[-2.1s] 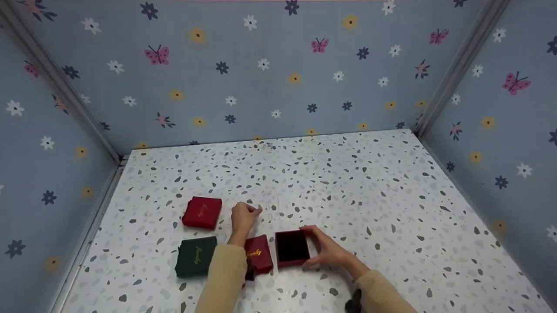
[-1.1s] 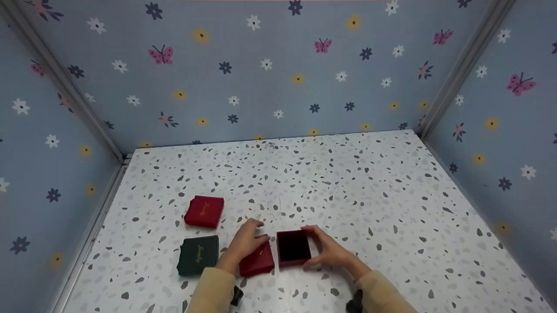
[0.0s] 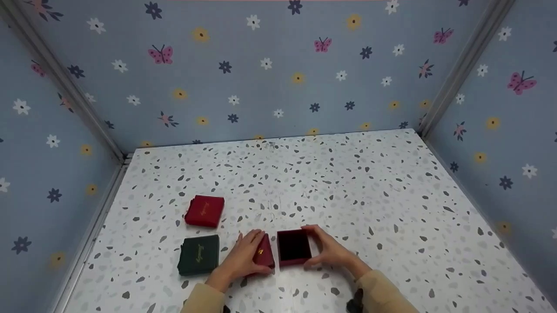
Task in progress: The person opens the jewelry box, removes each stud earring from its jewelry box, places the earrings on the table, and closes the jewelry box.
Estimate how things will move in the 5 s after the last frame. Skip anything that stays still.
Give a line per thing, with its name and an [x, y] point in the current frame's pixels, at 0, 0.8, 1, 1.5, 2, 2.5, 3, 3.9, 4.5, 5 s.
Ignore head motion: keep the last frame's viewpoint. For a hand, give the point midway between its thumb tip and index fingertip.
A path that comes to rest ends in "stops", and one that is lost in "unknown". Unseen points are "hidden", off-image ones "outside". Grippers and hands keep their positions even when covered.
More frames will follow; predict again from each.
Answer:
red jewelry box lid: [259, 254] [258, 252] [258, 252] [265, 249] [272, 245] [282, 244] [289, 243] [295, 243] stops

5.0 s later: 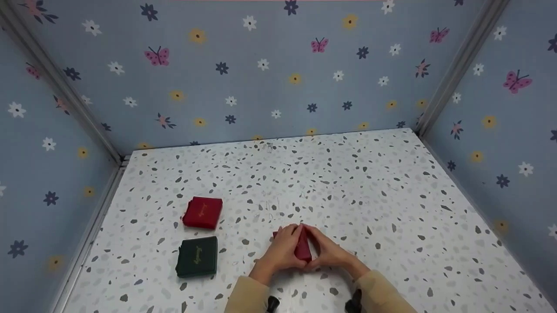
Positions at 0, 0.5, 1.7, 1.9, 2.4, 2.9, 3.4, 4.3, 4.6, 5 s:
left hand: [298, 239] [297, 240] [289, 242] [282, 241] [252, 234] [225, 235] [207, 237] [197, 243] stops
right hand: [297, 241] [296, 242] [291, 237] [285, 240] [281, 245] stops

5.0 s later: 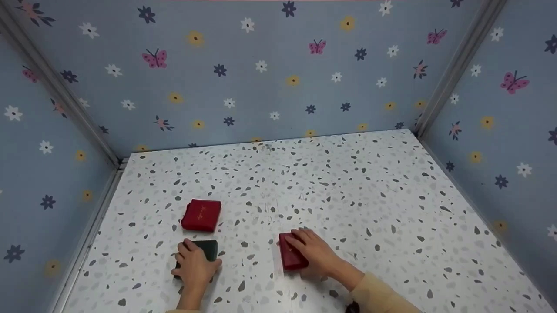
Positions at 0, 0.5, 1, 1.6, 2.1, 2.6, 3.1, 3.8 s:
red jewelry box lid: [295, 250] [304, 245] [315, 232] [329, 215] [339, 204] [348, 198] [360, 192] [368, 191]
red jewelry box base: [295, 267] [303, 261] [313, 248] [325, 228] [334, 216] [341, 208] [351, 202] [358, 200]
dark green jewelry box lid: [198, 258] [209, 254] [227, 250] [247, 246] [266, 244] [279, 246] [287, 250] [288, 253]
left hand: [197, 245] [209, 243] [227, 241] [248, 238] [267, 236] [281, 240] [289, 247] [291, 250]
right hand: [286, 249] [294, 244] [303, 231] [317, 213] [328, 201] [338, 194] [349, 189] [358, 189]

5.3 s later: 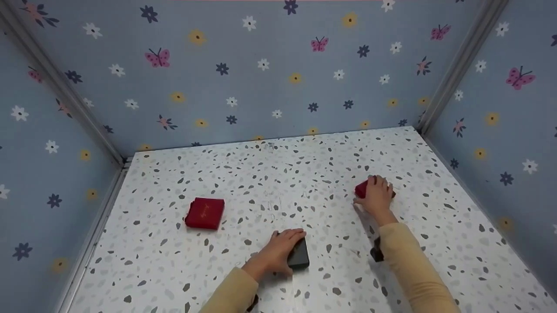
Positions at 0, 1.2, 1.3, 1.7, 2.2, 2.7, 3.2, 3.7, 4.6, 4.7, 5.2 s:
red jewelry box base: [361, 197] [374, 205] stops
right hand: [356, 184] [330, 207] [328, 210] [319, 222] [307, 240] [300, 247] [298, 246] stops

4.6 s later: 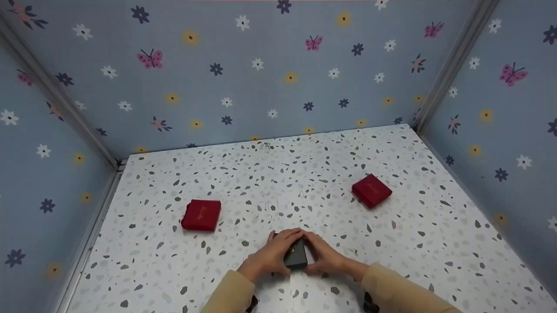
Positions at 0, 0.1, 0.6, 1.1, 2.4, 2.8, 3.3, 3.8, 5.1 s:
dark green jewelry box lid: [289, 250] [289, 249] [289, 249] [289, 249] [288, 249] [287, 248] [285, 248] [273, 249] [246, 259]
dark green jewelry box base: [297, 266] [297, 266] [297, 266] [297, 266] [297, 266] [296, 266] [296, 265] [294, 255] [287, 252]
left hand: [290, 247] [290, 247] [289, 247] [289, 246] [290, 247] [289, 247] [288, 245] [275, 244] [250, 255]

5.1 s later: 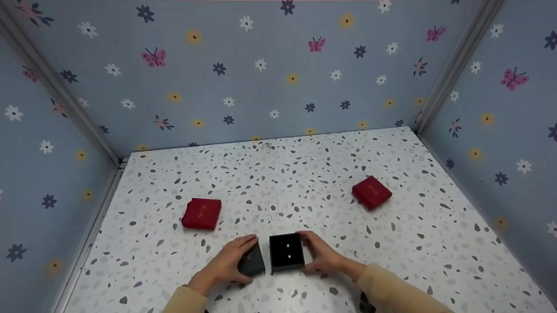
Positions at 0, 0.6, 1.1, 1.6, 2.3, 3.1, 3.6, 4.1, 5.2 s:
left hand: [250, 254] [250, 255] [252, 251] [259, 243] [273, 238] [281, 239] stops

